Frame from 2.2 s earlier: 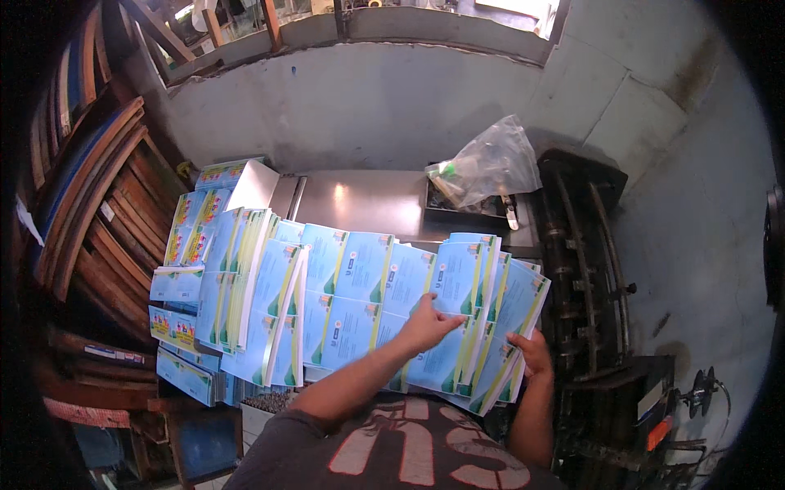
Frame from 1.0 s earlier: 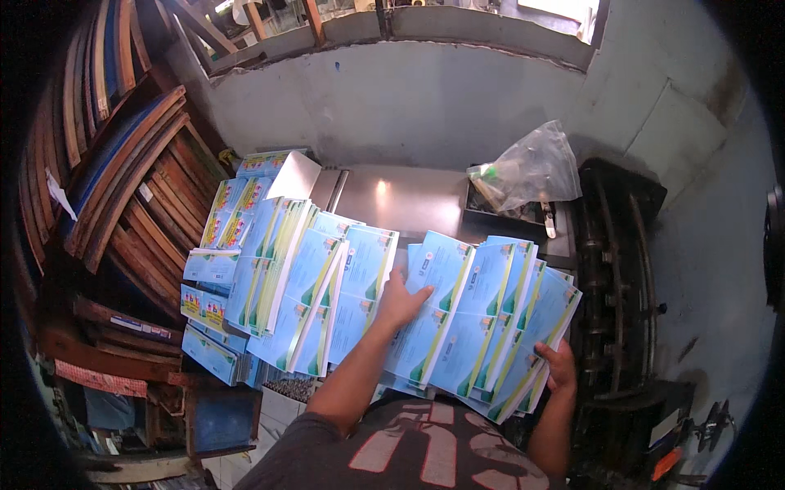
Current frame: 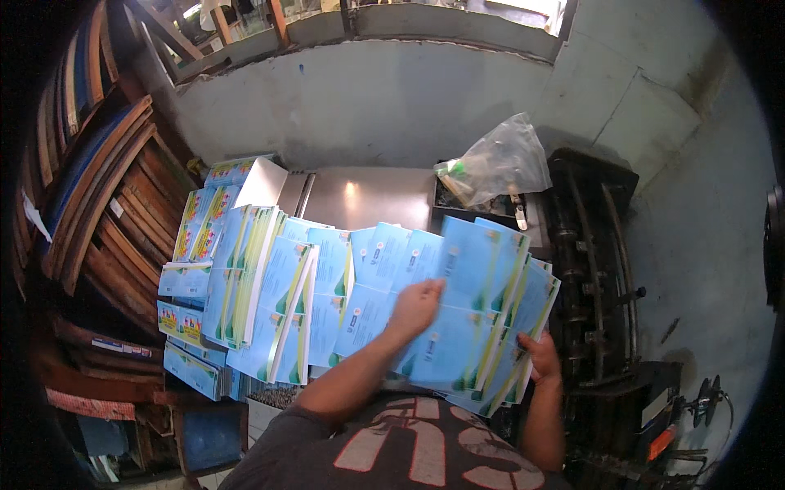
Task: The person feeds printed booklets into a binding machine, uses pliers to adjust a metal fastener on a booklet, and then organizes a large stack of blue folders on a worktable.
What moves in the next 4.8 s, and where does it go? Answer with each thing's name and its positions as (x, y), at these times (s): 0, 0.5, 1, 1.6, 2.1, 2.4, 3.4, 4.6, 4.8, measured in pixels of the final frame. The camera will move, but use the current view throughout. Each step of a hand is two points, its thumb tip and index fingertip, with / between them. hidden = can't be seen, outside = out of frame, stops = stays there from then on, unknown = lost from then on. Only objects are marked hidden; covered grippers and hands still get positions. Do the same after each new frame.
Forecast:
stack of blue booklets: (478, 314) (484, 323) (492, 331) (491, 330) (497, 310) (491, 315) (484, 310) (367, 222) (319, 218)
left hand: (439, 282)/(435, 290) (445, 306)/(427, 287) (379, 255)/(380, 250) (416, 303)/(399, 277) (443, 288)/(447, 292) (365, 277)/(360, 261) (453, 310)/(456, 301) (311, 223)/(324, 216) (272, 214)/(281, 202)
right hand: (520, 336)/(521, 322) (519, 335)/(520, 320) (517, 339)/(522, 321) (521, 340)/(526, 320) (526, 341)/(524, 322) (521, 338)/(518, 318) (517, 327)/(510, 313) (504, 313)/(496, 307) (469, 285)/(466, 278)

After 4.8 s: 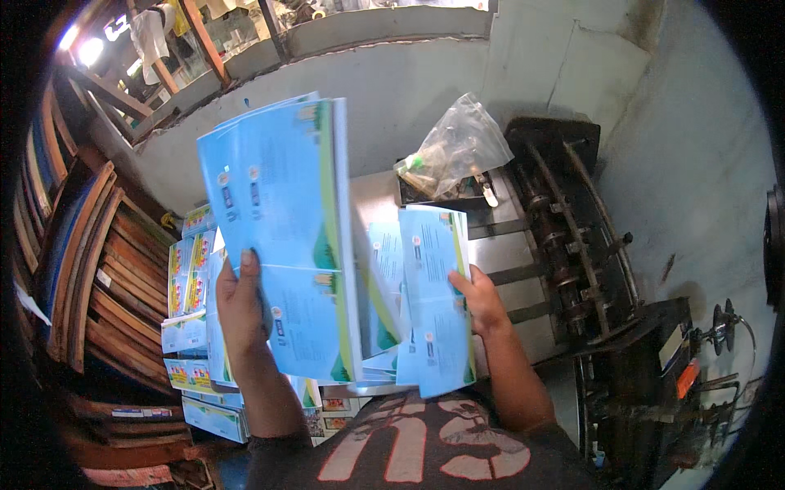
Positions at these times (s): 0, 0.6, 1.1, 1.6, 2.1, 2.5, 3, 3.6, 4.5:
stack of blue booklets: (292, 243) (399, 293) (429, 279) (439, 320) (427, 296) (410, 297) (432, 302) (445, 361) (439, 362)
left hand: (245, 250)/(252, 236) (324, 272)/(332, 263) (365, 297)/(366, 266) (372, 332)/(384, 318) (408, 293)/(380, 269) (388, 291)/(361, 281) (426, 338)/(417, 293) (359, 384)/(360, 353) (316, 367)/(346, 338)
right hand: (453, 273)/(449, 267) (441, 292)/(421, 280) (457, 315)/(452, 285) (467, 352)/(471, 321) (449, 300)/(453, 275) (430, 307)/(455, 274) (520, 287)/(527, 262) (546, 325)/(501, 322) (545, 348)/(513, 313)

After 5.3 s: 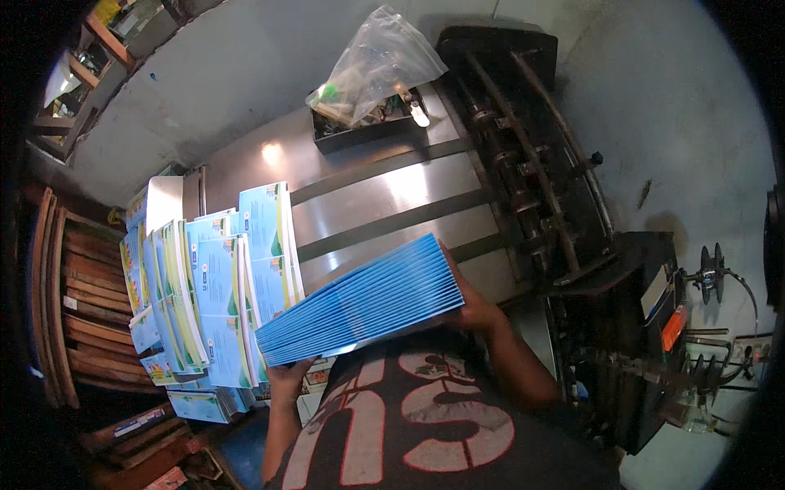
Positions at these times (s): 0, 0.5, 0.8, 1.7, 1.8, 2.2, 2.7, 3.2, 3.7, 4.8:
stack of blue booklets: (365, 304) (361, 298) (360, 300) (375, 319) (376, 321) (377, 316) (366, 317) (371, 311) (371, 302) (378, 308)
single blue booklet: hidden hidden hidden (376, 301) (348, 209) (390, 193) stops
left hand: (312, 356)/(280, 322) (307, 353)/(284, 321) (311, 351)/(288, 327) (322, 353)/(287, 325) (322, 352)/(287, 329) (316, 347)/(289, 331) (314, 338)/(298, 326) (315, 350)/(276, 318) (314, 356)/(263, 310) (317, 352)/(268, 318)
right hand: (426, 331)/(440, 243) (446, 294)/(442, 285) (447, 291)/(447, 287) (468, 227)/(467, 225) (475, 154)/(474, 160) (418, 252)/(411, 195) (439, 320)/(432, 278) (444, 315)/(447, 252) (439, 315)/(455, 247) (453, 317)/(467, 252)

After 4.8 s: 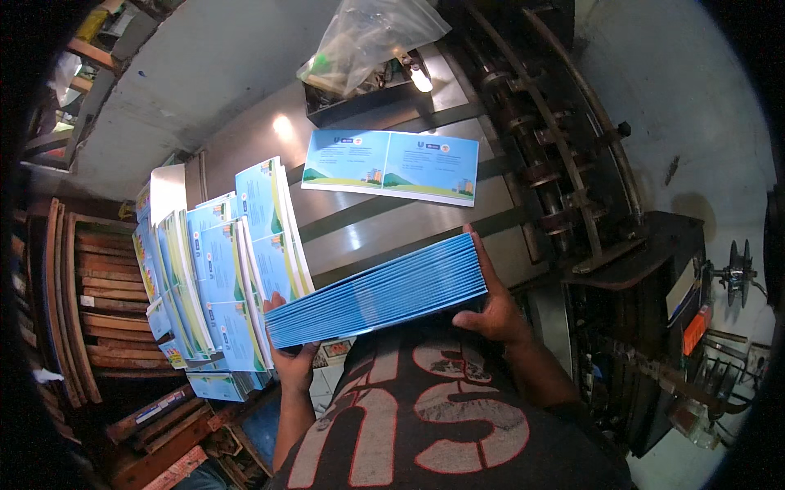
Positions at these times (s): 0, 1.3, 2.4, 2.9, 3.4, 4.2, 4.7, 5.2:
stack of blue booklets: (378, 292) (381, 297) (419, 442) (456, 481) (492, 472) (495, 477) outside hidden
left hand: (319, 336)/(269, 302) (320, 330)/(281, 304) (360, 374)/(370, 343) (448, 433)/(447, 413) (479, 439)/(483, 426) (480, 446)/(481, 435) (472, 459)/(478, 443) (168, 296)/(154, 291)
right hand: (458, 303)/(475, 230) (447, 306)/(467, 234) (422, 443)/(447, 433) (451, 486)/(460, 478) (496, 472)/(505, 475) (517, 460)/(526, 461) (531, 476)/(545, 476) (482, 381)/(498, 369)

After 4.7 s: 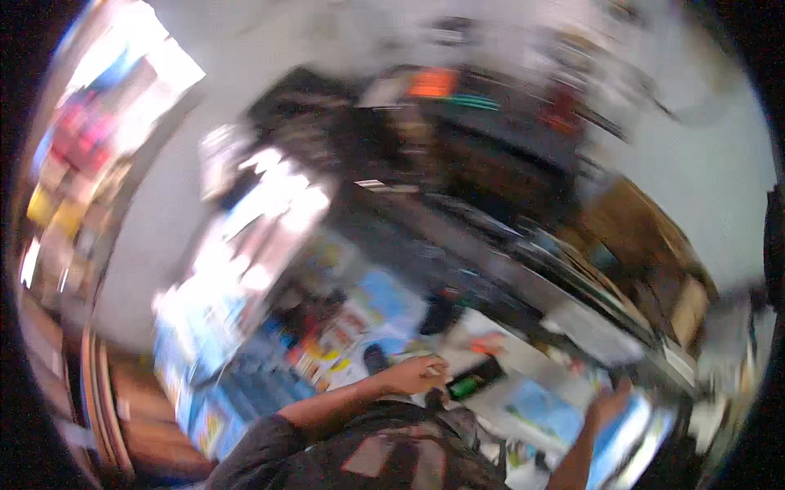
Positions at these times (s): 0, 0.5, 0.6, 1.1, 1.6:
left hand: (445, 381)/(448, 366) (174, 344)/(166, 351) (184, 357)/(178, 366) (182, 351)/(186, 352) (173, 350)/(181, 347)
right hand: (608, 389)/(626, 377) (376, 289)/(378, 269) (300, 292)/(298, 278) (177, 337)/(183, 337) (184, 345)/(186, 342)

